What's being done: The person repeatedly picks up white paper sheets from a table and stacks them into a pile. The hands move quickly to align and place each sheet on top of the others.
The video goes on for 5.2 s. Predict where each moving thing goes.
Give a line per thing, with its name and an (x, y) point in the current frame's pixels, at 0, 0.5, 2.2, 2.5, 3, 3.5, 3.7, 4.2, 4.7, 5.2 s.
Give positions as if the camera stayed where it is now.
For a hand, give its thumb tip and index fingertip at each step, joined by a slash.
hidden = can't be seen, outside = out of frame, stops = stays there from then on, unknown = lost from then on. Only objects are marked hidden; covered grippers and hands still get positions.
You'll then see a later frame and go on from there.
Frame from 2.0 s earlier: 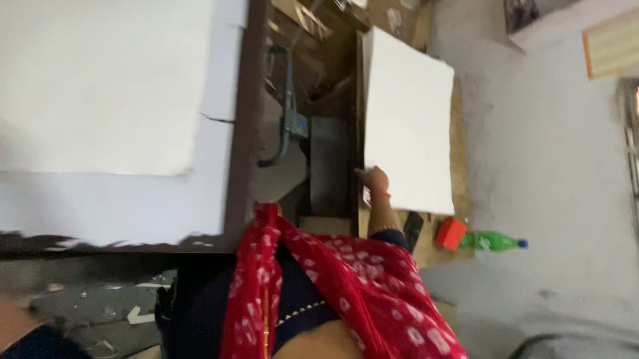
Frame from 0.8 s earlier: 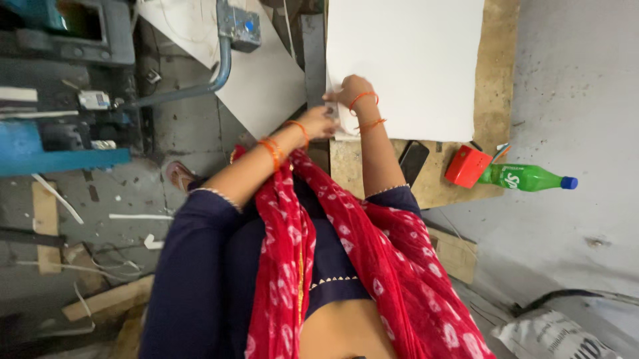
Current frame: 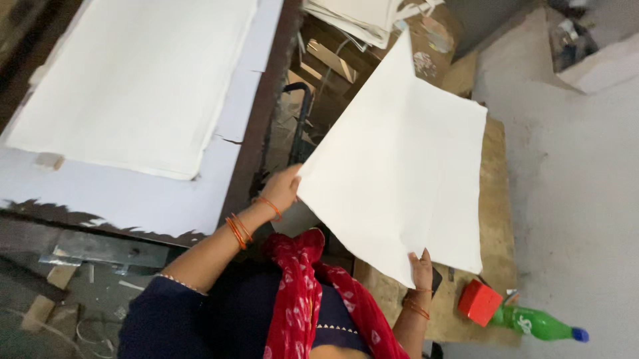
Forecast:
white paper sheet: (364, 165) (179, 16) hidden hidden hidden (178, 177) (178, 177) hidden hidden hidden
white paper sheet: (449, 179) (449, 179) (430, 189) (429, 197) (419, 200) (425, 200) (431, 196) (434, 192) (435, 193) (425, 189)
left hand: (295, 180)/(300, 170) (92, 78)/(86, 78) (147, 174)/(136, 155) (325, 218)/(329, 206) (354, 228)/(353, 223) (364, 231)/(365, 219) (366, 226)/(367, 218) (379, 223)/(382, 222) (378, 225)/(379, 222) (372, 221)/(374, 216)
right hand: (408, 245)/(412, 235) (297, 112)/(296, 103) (362, 212)/(370, 210) (359, 214)/(370, 212) (350, 214)/(365, 216) (357, 213)/(366, 216) (360, 213)/(368, 214) (366, 210)/(370, 213) (364, 211)/(370, 215) (357, 208)/(368, 211)

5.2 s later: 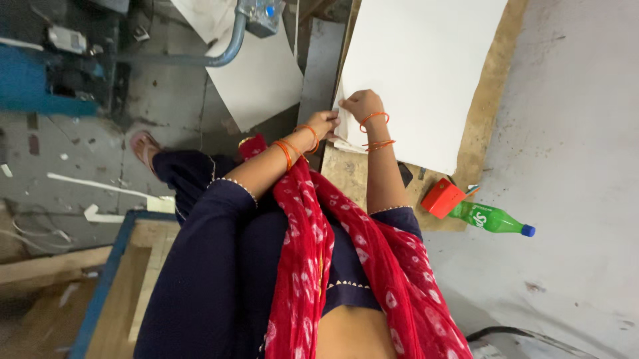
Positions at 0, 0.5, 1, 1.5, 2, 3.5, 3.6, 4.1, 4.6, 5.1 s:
white paper sheet: (413, 72) (415, 70) (403, 43) (348, 17) outside hidden hidden hidden hidden outside
white paper sheet: hidden hidden hidden (445, 59) (445, 59) (418, 82) (416, 85) (403, 96) (399, 84) (379, 51)
left hand: (349, 114)/(351, 107) (348, 110)/(353, 105) (315, 111)/(323, 100) (232, 10)/outside outside outside (88, 40)/(89, 1) (329, 128)/(330, 121) (344, 118)/(340, 114) (260, 83)/(267, 76)
right hand: (332, 96)/(345, 101) (339, 95)/(345, 99) (423, 156)/(432, 159) (382, 142)/(390, 129) outside (335, 103)/(352, 100) (334, 108)/(352, 103) (320, 108)/(343, 108) (316, 97)/(338, 95) (385, 160)/(392, 157)

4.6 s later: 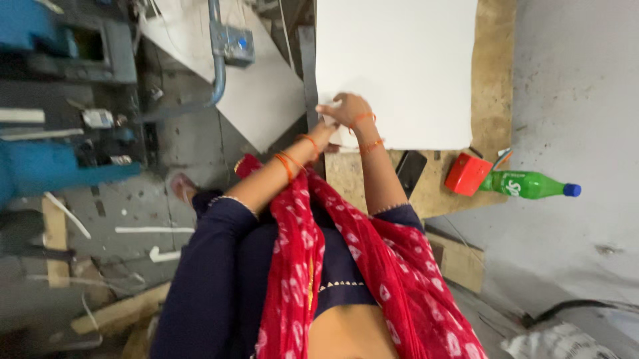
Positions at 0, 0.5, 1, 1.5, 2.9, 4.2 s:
white paper sheet: (394, 65) (366, 40) outside outside hidden outside
white paper sheet: hidden hidden (411, 13) (411, 13) (405, 46) outside
left hand: (345, 118)/(342, 114) (261, 111)/(265, 102) outside outside (16, 120)/outside (207, 34)/(207, 9)
right hand: (312, 108)/(333, 99) (400, 144)/(408, 138) (331, 25)/(339, 1) outside (339, 97)/(349, 101) (390, 101)/(398, 83)

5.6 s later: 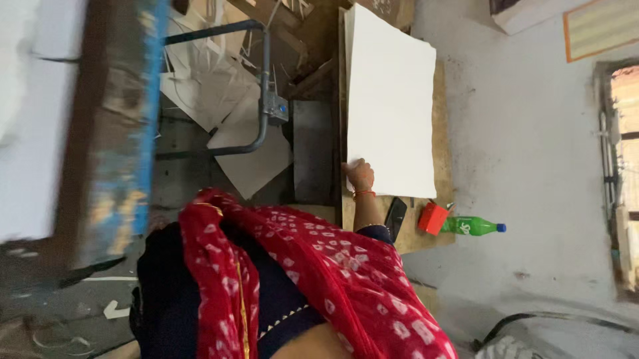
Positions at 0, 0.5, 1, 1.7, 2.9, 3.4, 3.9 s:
white paper sheet: (391, 108) (386, 140) (385, 149) (341, 132) (97, 9) outside outside
white paper sheet: hidden hidden hidden hidden (376, 105) (388, 107) (391, 140)
right hand: (337, 160)/(359, 160) (343, 164)/(346, 165) (333, 166)/(344, 167) (383, 201)/(385, 206) (265, 93)/(259, 88) (330, 153)/(352, 154) (337, 169)/(347, 161)

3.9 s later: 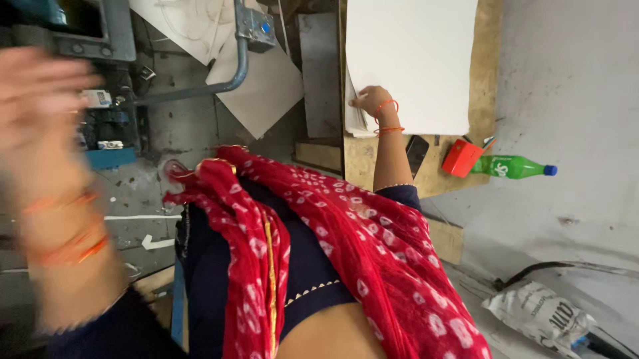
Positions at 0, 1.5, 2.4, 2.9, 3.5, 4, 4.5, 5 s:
white paper sheet: (410, 58) outside outside outside stops
white paper sheet: hidden (436, 8) (436, 8) (428, 5) (409, 59) (403, 47) (358, 33) outside
left hand: (37, 74)/outside (232, 21)/outside outside unknown
right hand: (343, 102)/(356, 90) (385, 94)/(385, 84) (206, 25)/(203, 19) (342, 72)/(368, 75) (346, 100)/(359, 91) (339, 97)/(354, 83) (397, 131)/(408, 131) (370, 85)/(370, 71)

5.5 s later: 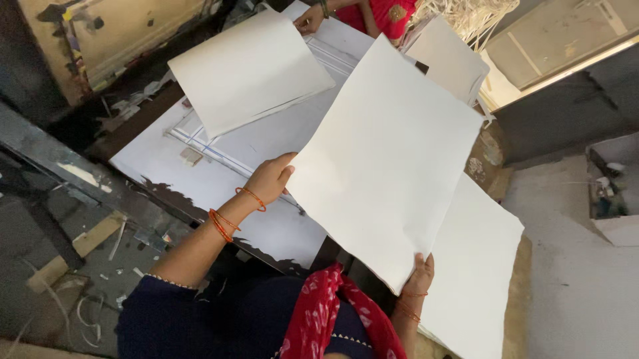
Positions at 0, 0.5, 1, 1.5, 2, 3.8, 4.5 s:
white paper sheet: (384, 160) (432, 185) (498, 217) (512, 218) (538, 216) (319, 138) (294, 130)
left hand: (292, 167)/(299, 156) (356, 229)/(364, 208) (409, 276)/(421, 253) (415, 280)/(425, 259) (427, 282)/(444, 260) (109, 72)/(72, 36) (176, 134)/(176, 132)
right hand: (416, 262)/(418, 252) (450, 298)/(452, 283) (493, 333)/(503, 316) (485, 338)/(492, 323) (499, 329)/(511, 312) (353, 205)/(354, 200) (339, 192)/(342, 185)

